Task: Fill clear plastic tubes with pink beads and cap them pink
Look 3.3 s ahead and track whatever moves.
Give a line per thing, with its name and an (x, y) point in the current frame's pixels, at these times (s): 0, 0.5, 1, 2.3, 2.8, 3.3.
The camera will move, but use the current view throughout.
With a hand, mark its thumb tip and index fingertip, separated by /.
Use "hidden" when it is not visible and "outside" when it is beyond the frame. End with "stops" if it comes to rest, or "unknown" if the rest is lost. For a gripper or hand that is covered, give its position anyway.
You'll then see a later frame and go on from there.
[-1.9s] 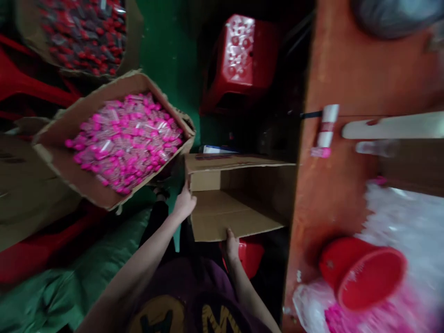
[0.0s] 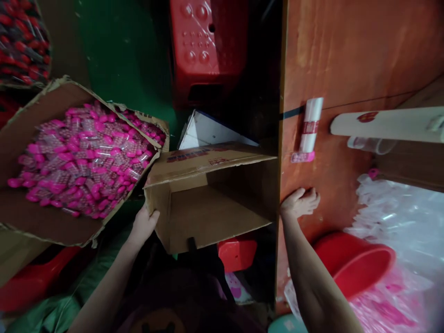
small empty cardboard box: (210, 194) (213, 200) (208, 202) (224, 169) (216, 162) (224, 179)
left hand: (157, 210)/(159, 204) (169, 218)/(167, 203) (163, 213)/(153, 200) (209, 247)/(209, 235) unknown
right hand: (300, 190)/(311, 189) (300, 189)/(311, 188) (291, 196)/(302, 193) (265, 171)/(267, 165) (253, 147)/(257, 137) (252, 154)/(248, 145)

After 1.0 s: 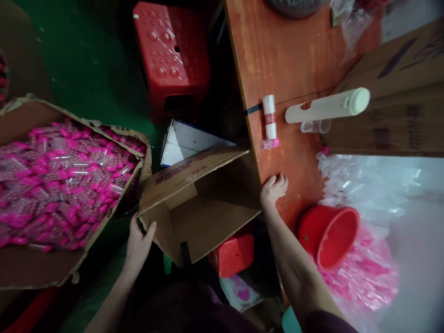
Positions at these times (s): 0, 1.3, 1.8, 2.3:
small empty cardboard box: (199, 201) (208, 166) (199, 160) (209, 173)
left hand: (154, 221)/(142, 211) (208, 245)/(206, 234) unknown
right hand: (269, 179)/(277, 175) (243, 161)/(244, 157) (229, 141)/(231, 133) (229, 147)/(225, 140)

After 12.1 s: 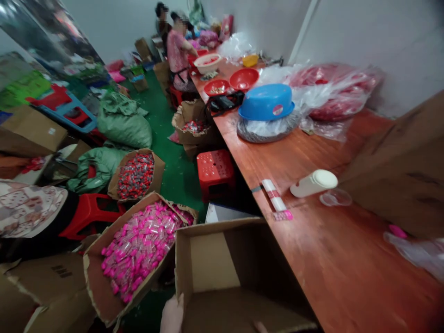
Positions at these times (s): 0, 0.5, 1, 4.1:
small empty cardboard box: (232, 277) (222, 263) (232, 287) (229, 240)
left hand: (179, 291)/(183, 294) (179, 296)/(178, 306) (179, 313)/(180, 322) (205, 268)/(200, 251)

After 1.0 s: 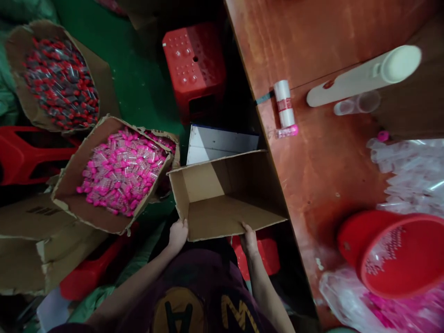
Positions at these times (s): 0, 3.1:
small empty cardboard box: (225, 196) (225, 164)
left hand: (184, 219)/(185, 221) (201, 190)/(195, 176)
right hand: (241, 223)/(241, 222) (225, 216)/(227, 215)

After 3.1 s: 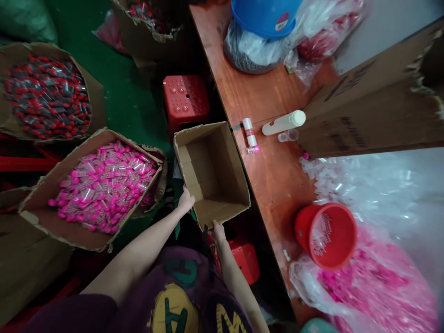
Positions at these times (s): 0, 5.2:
small empty cardboard box: (212, 173) (275, 198)
red basin of pink beads: (327, 235) (333, 252)
left hand: (192, 195)/(185, 184) (290, 230)/(289, 233)
right hand: (212, 218)/(214, 218) (344, 282)/(329, 270)

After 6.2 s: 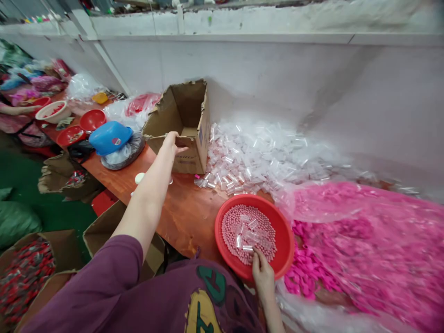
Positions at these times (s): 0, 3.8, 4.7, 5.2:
large torn cardboard box with purple print: (180, 127) (178, 114) (187, 111) hidden
red basin of pink beads: (253, 238) (246, 231) stops
left hand: (180, 132)/(180, 133) (160, 129)/(157, 125) (164, 126)/(167, 126) unknown
right hand: (254, 251)/(250, 245) (173, 139)/(177, 139) (196, 185)/(194, 184) (245, 183)/(247, 176)

